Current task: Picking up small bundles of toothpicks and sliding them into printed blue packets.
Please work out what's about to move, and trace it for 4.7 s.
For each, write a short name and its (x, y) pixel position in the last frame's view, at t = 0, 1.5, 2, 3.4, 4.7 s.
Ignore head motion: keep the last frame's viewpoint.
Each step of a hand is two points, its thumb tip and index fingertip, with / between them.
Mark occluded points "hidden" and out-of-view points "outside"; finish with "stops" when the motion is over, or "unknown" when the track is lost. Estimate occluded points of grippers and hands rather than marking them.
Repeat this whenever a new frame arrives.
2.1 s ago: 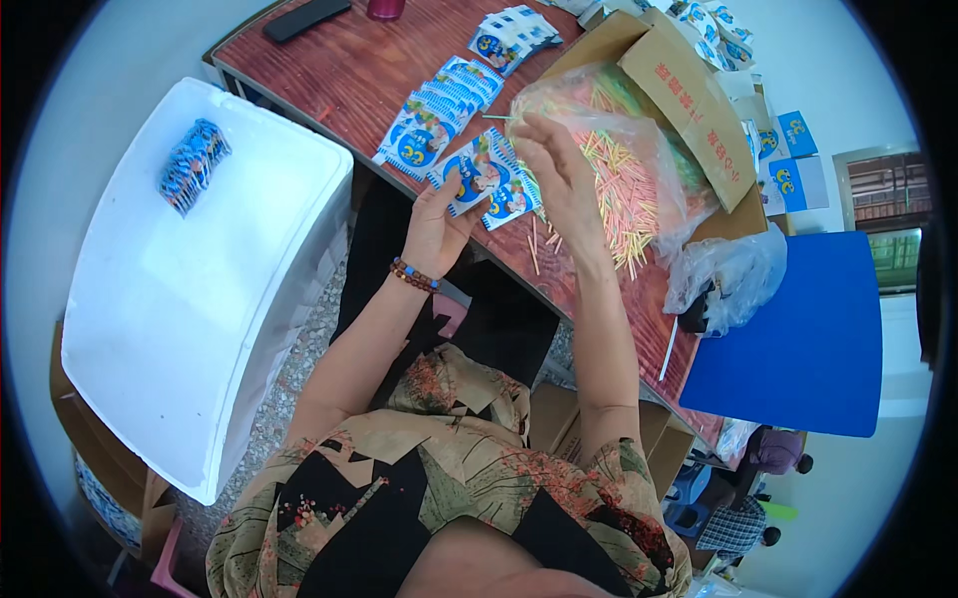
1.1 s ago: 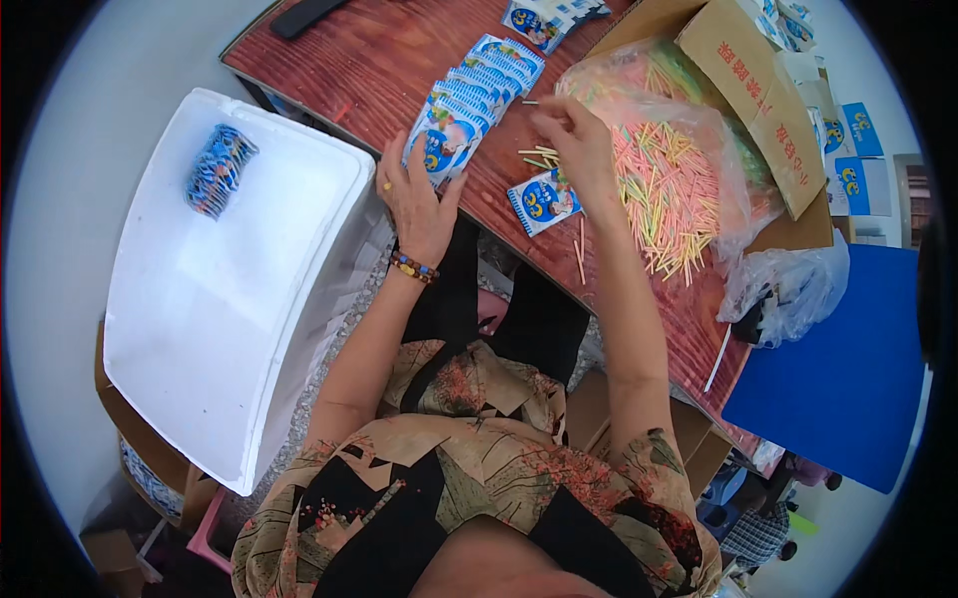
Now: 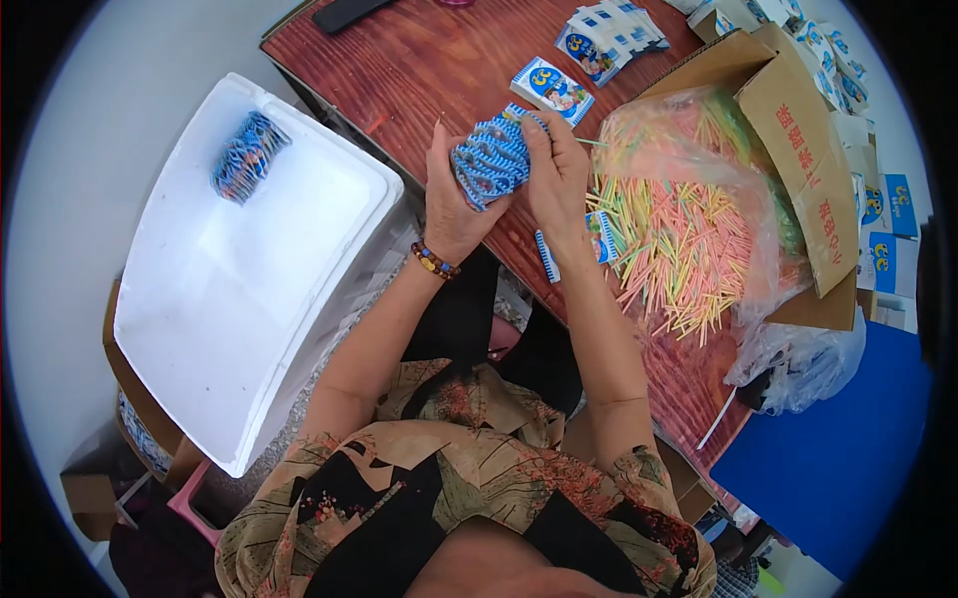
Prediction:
stack of filled blue packets: (491, 157) (508, 157) (487, 172) (488, 171) (214, 189)
left hand: (521, 198)/(437, 124) (528, 203)/(447, 113) (512, 214)/(430, 133) (497, 212)/(442, 157) (242, 231)/(215, 219)
right hand: (533, 122)/(519, 126) (533, 154)/(526, 132) (516, 165)/(516, 142) (484, 173)/(503, 138) (216, 213)/(216, 184)

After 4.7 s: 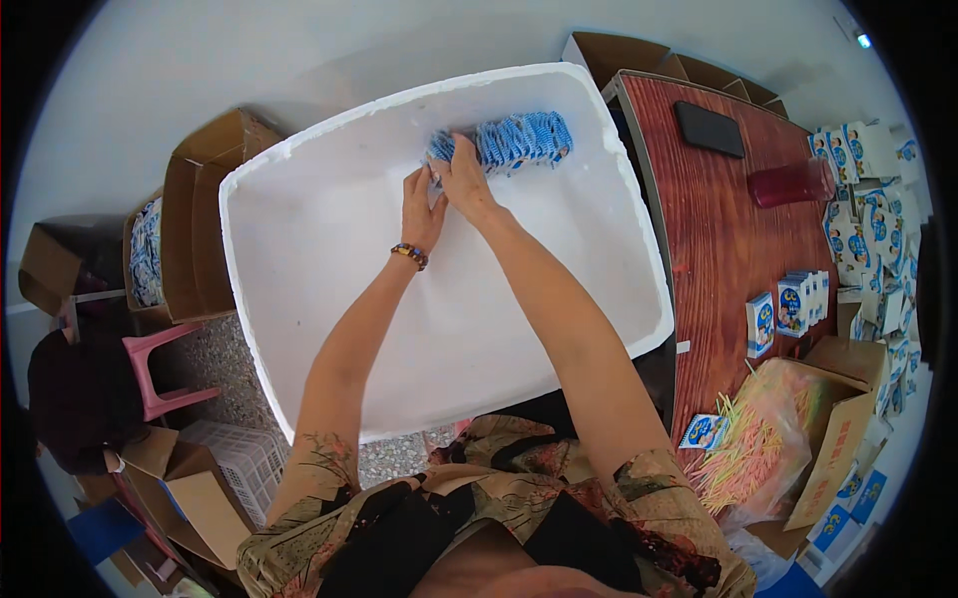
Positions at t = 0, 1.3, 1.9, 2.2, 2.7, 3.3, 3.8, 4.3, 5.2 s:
stack of filled blue packets: (464, 147) (482, 168) stops
blue printed packet: (700, 432) (700, 432) (692, 419) (701, 407) (708, 412) (708, 418) (722, 437) (712, 441) (715, 442)
left hand: (441, 198)/(425, 165) (444, 187)/(436, 169) (574, 179)/(571, 144) (708, 367)/(720, 364) (700, 403)/(715, 382) (697, 417)/(720, 392) (731, 424)/(732, 417) (724, 429)/(723, 428) (724, 424)/(720, 427)
right hand: (435, 163)/(454, 135) (480, 213)/(475, 209) (706, 424)/(711, 428) (715, 415)/(715, 419) (729, 419)/(723, 422) (726, 437)/(726, 434) (730, 457)/(731, 451) (718, 455)/(714, 452) (704, 469)/(718, 456)

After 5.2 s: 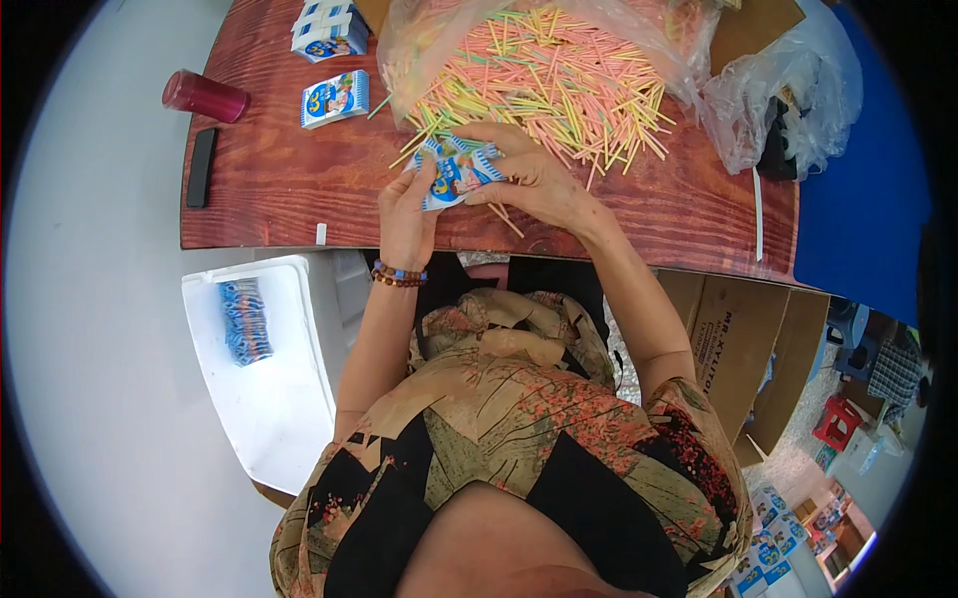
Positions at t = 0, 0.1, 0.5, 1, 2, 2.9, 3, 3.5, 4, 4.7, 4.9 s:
blue printed packet: (455, 172) (457, 170) (438, 179) (442, 179) (446, 178) (474, 138) (475, 138) (476, 141) (477, 146) stops
small bundle of colored toothpicks: hidden hidden hidden hidden (559, 46) (558, 63) (554, 64) (545, 71) (541, 81) (538, 97) (535, 100)
left hand: (428, 161)/(444, 158) (426, 163)/(444, 159) (406, 180)/(422, 170) (405, 182)/(421, 174) (410, 182)/(425, 173) (436, 136)/(452, 134) (437, 136)/(453, 135) (439, 136)/(456, 141) (442, 138)/(456, 142) (448, 143)/(465, 144) (448, 145)/(464, 146)
right hand: (476, 204)/(462, 178) (476, 204)/(462, 179) (577, 109)/(573, 103) (592, 56)/(588, 40) (550, 47)/(547, 38) (552, 53)/(531, 55) (548, 55)/(526, 58) (537, 66)/(517, 63) (533, 74)/(510, 74) (535, 84)/(511, 83) (536, 88)/(515, 86)

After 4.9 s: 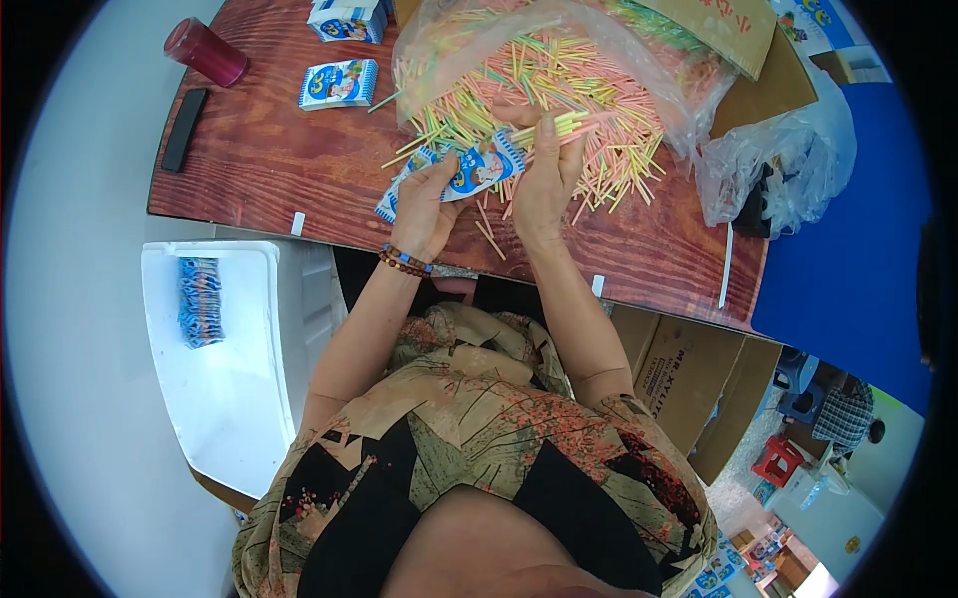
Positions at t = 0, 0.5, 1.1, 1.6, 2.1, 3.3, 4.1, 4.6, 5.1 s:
blue printed packet: (481, 166) (486, 156) (486, 141) (487, 135) (452, 129) (417, 133) (463, 141) (478, 156) (456, 163)
left hand: (449, 154)/(464, 158) (453, 144)/(471, 146) (454, 129)/(474, 128) (446, 128)/(467, 117) (429, 127)/(450, 114) (391, 139)/(405, 123) (433, 142)/(454, 133) (445, 145)/(464, 142) (420, 152)/(445, 151)
right hand: (555, 118)/(534, 112) (535, 127)/(506, 106) (529, 102)/(505, 75) (516, 71)/(491, 62) (454, 95)/(466, 68) (455, 88)/(454, 88) (784, 235)/(784, 231) (724, 158)/(728, 150) (568, 127)/(574, 127)

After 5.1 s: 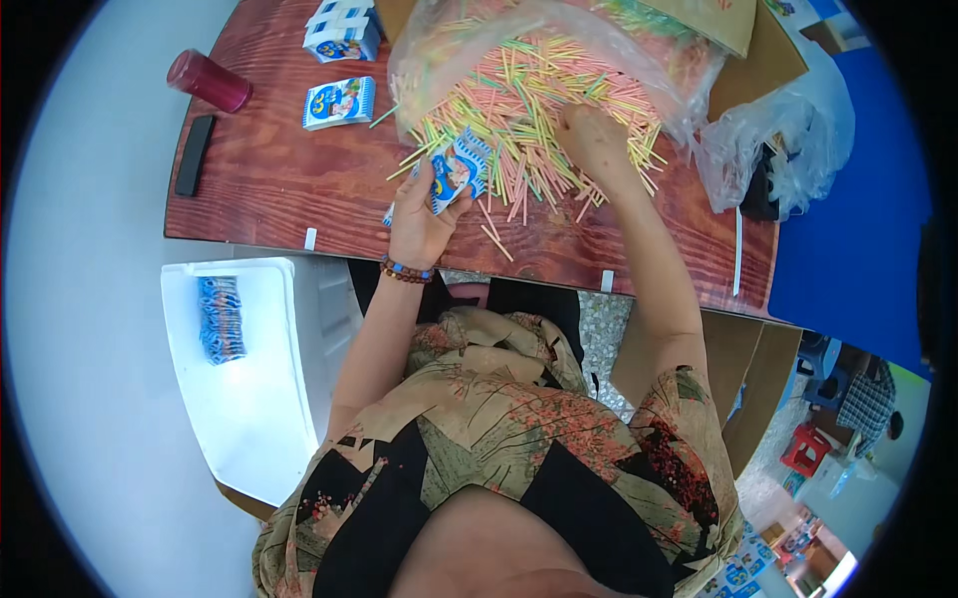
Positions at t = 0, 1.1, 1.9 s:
blue printed packet: (455, 170) (439, 157) (344, 144)
left hand: (420, 163)/(444, 160) (412, 159)/(429, 146) (335, 160)/(333, 149)
right hand: (564, 125)/(571, 125) (467, 134)/(456, 124) (357, 126)/(356, 121)

